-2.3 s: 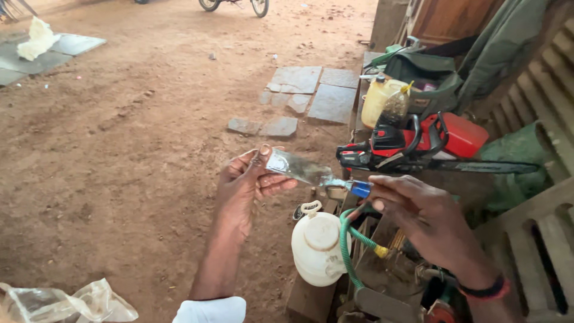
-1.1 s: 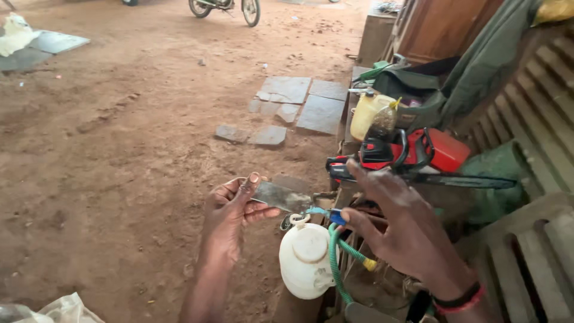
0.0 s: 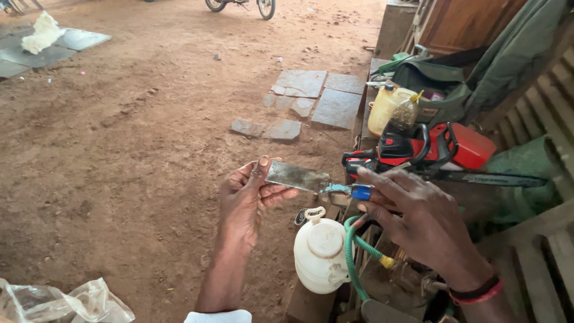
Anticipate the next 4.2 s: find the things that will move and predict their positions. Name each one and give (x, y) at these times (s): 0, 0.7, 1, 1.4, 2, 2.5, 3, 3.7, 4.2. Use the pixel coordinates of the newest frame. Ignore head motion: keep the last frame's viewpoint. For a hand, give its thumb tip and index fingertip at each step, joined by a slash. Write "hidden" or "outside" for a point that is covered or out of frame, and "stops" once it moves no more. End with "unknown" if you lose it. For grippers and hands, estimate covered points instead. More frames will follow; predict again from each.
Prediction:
wide chisel with blue collar and wooden handle: (332, 188) (341, 185) (339, 176) (341, 172) (341, 172) (321, 169) (350, 180) (346, 181) (352, 174)
left hand: (263, 160)/(273, 170) (267, 158)/(279, 161) (264, 150)/(276, 158) (272, 151)/(282, 154) (267, 149)/(277, 156) (261, 152)/(262, 154) (283, 154)/(291, 158) (282, 155)/(287, 162) (285, 152)/(294, 157)
right hand: (362, 208)/(358, 168) (377, 203)/(381, 149) (377, 201)/(372, 163) (385, 193)/(379, 159) (384, 193)/(375, 159) (324, 188)/(327, 123) (384, 211)/(385, 166) (388, 204)/(384, 169) (396, 195)/(390, 158)

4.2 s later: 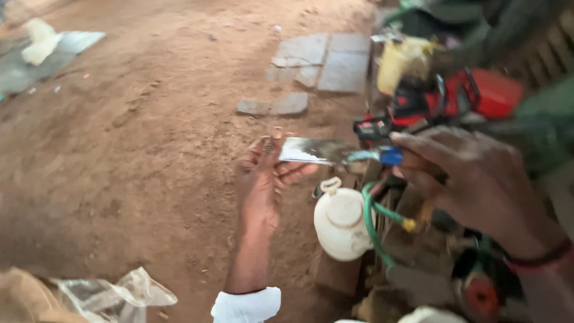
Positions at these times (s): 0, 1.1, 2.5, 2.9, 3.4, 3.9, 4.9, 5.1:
wide chisel with blue collar and wooden handle: (352, 155) (503, 251) (541, 284) (560, 311) outside outside outside outside
left hand: (277, 136)/(289, 141) (423, 193)/(433, 195) (474, 211)/(480, 219) (494, 225)/(504, 235) outside outside outside outside
right hand: (402, 176)/(394, 135) (543, 298)/(567, 262) outside/(566, 283) outside outside outside outside outside

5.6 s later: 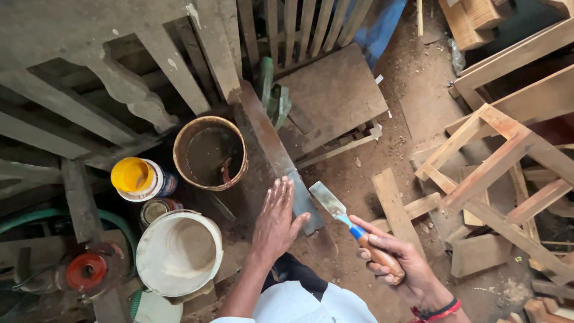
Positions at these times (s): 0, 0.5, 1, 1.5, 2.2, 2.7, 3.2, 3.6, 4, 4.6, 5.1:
wide chisel with blue collar and wooden handle: (344, 218) (345, 210) (321, 202) (314, 205) (311, 203) (308, 203) (312, 208) (318, 228) (304, 212) (320, 231) (322, 234)
left hand: (307, 215)/(288, 182) (309, 208)/(291, 180) (152, 179)/(82, 174) (277, 205)/(263, 170) (307, 210)/(296, 184) (304, 205)/(293, 181) (296, 204)/(294, 181) (311, 224)/(299, 199) (298, 211)/(290, 188) (308, 226)/(304, 200) (311, 230)/(305, 204)
right hand: (374, 240)/(353, 221) (377, 232)/(356, 212) (352, 223)/(333, 204) (343, 221)/(326, 206) (338, 213)/(322, 203) (332, 211)/(318, 203) (332, 214)/(318, 206) (336, 235)/(324, 225) (327, 222)/(315, 213) (338, 237)/(323, 226) (341, 243)/(326, 230)

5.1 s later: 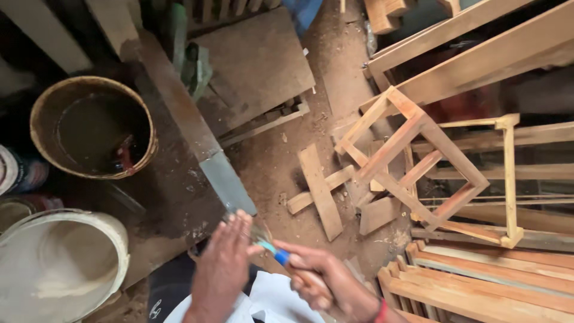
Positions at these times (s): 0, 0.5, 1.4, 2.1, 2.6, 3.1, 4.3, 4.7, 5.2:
wide chisel with blue collar and wooden handle: (267, 245) (265, 241) (241, 206) (263, 241) (261, 240) (267, 244) (251, 197) (261, 209) (248, 206)
left hand: (253, 241)/(241, 211) (248, 237)/(243, 211) (232, 211)/(219, 184) (250, 236)/(233, 208) (248, 233)/(231, 206) (251, 238)/(235, 211) (186, 169)/(186, 151) (182, 180)/(193, 172) (156, 171)/(178, 176)
right hand: (293, 254)/(271, 238) (290, 249)/(268, 235) (271, 220)/(254, 209) (283, 244)/(263, 231) (283, 243)/(263, 231) (290, 248)/(270, 239) (301, 207)/(265, 189) (314, 214)/(274, 200) (301, 212)/(264, 199)

